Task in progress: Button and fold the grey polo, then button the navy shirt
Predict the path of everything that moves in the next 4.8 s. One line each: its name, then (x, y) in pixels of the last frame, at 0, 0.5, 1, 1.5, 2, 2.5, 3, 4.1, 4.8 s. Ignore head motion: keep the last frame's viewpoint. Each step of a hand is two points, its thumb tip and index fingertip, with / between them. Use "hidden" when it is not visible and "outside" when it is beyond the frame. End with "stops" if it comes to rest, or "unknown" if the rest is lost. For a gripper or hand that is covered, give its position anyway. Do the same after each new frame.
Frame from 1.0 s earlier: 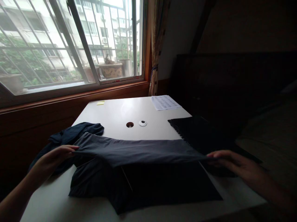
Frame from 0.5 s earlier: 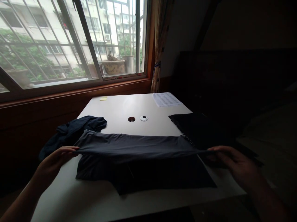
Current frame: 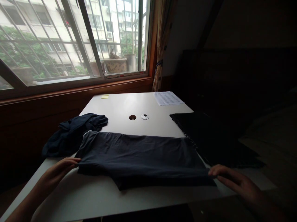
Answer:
grey polo shirt: (142, 159) (140, 159) (139, 159) (140, 158) (140, 159) (141, 159) (141, 158) (134, 170) (131, 168)
left hand: (74, 168)/(77, 165) (76, 163)/(77, 160) (77, 162)/(78, 159) (78, 158)/(78, 155) (78, 156)/(78, 153) (80, 167)/(82, 163) (89, 159)/(83, 146) (80, 149)/(78, 148) (64, 153)/(63, 152)
right hand: (217, 176)/(215, 178) (207, 173)/(207, 170) (206, 175)/(199, 167) (133, 187)/(135, 186) (119, 175)/(119, 175) (118, 187)/(119, 186) (140, 191)/(134, 183) (171, 141)/(170, 139) (170, 133)/(169, 135)

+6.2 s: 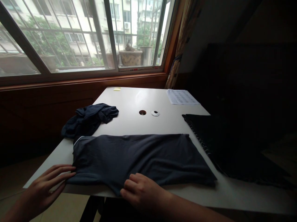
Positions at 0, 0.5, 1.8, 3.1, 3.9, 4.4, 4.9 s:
grey polo shirt: (140, 159) (137, 160) (140, 160) (135, 156) stops
left hand: (64, 183)/(74, 175) (85, 142)/(85, 135) (117, 185)/(122, 191) (178, 187)/(176, 171) (207, 173)/(198, 168) (213, 182)/(210, 162) (216, 187)/(212, 164)
right hand: (127, 198)/(126, 196) (179, 180)/(175, 173) (217, 168)/(217, 168) (208, 156)/(208, 151) (202, 140)/(196, 138) (186, 135)/(186, 126) (185, 136)/(186, 124)

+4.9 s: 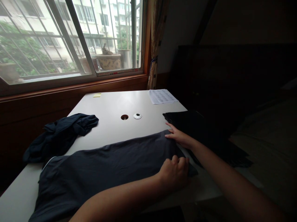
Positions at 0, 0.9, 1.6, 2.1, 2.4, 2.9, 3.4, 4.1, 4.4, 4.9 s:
left hand: (194, 181)/(189, 159) (127, 140)/(127, 142) (125, 140)/(125, 142) (124, 140)/(124, 141) (124, 140)/(125, 140) (112, 202)/(118, 189) (103, 205)/(106, 208) (105, 210)/(105, 213) (104, 172)/(109, 160) (98, 164)/(101, 149)
right hand: (165, 135)/(166, 123) (164, 131)/(167, 123) (166, 134)/(166, 124) (165, 132)/(169, 122) (166, 135)/(169, 125) (177, 155)/(174, 137) (178, 146)/(177, 136) (181, 157)/(175, 141) (172, 141)/(171, 133) (167, 133)/(167, 126)

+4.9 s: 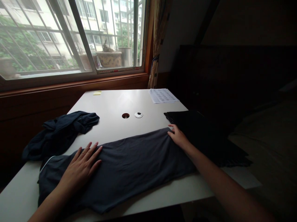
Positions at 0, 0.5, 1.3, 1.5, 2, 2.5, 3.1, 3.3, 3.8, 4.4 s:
grey polo shirt: (120, 169) (119, 169) (122, 167) (122, 168) (124, 166) stops
left hand: (100, 162)/(102, 147) (100, 161)/(102, 147) (80, 162)/(79, 147) (73, 164)/(71, 149) (78, 165)/(82, 150) (95, 167)/(97, 151) (121, 173)/(121, 155) (110, 154)/(108, 142) (116, 156)/(113, 143) (158, 154)/(156, 140)
right hand: (169, 132)/(168, 125) (170, 132)/(167, 125) (157, 141)/(156, 130) (159, 140)/(158, 130) (160, 140)/(160, 129) stops

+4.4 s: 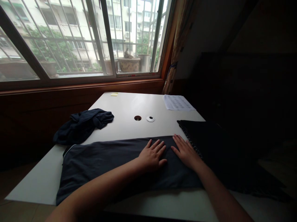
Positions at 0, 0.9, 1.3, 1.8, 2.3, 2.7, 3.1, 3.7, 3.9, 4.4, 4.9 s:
left hand: (167, 161)/(166, 146) (135, 160)/(134, 144) (133, 158)/(132, 143) (123, 170)/(127, 153) unknown
right hand: (172, 147)/(172, 137) (145, 149)/(144, 137) (151, 148)/(152, 137) (167, 143)/(168, 133) (170, 141)/(171, 133) (170, 141)/(171, 133) (170, 141)/(171, 133) (170, 141)/(171, 133) (170, 141)/(171, 133) (171, 142)/(171, 133) (176, 142)/(181, 133)

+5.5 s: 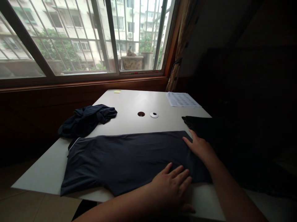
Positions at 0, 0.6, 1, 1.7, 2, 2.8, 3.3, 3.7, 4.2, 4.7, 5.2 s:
grey polo shirt: (135, 160) (135, 160) (133, 160) (131, 159) (131, 159) (129, 162) (117, 157) (115, 162) (145, 150) stops
left hand: (197, 215)/(192, 180) (145, 172)/(153, 158) (143, 173)/(151, 157) (137, 193)/(149, 175) (132, 199)/(146, 180) (89, 149)/(92, 137) (88, 149)/(91, 138) (89, 149)/(91, 138) (81, 146)/(82, 138) (85, 149)/(87, 141) (86, 150)/(88, 142)
right hand: (185, 137)/(190, 131) (188, 139)/(188, 130) (159, 158)/(158, 142) (192, 162)/(190, 150) (199, 164)/(203, 152) (191, 145)/(187, 135) (93, 179)/(93, 169) (147, 149)/(144, 135) (174, 133)/(170, 126) (162, 160)/(159, 157) (162, 158)/(160, 159)

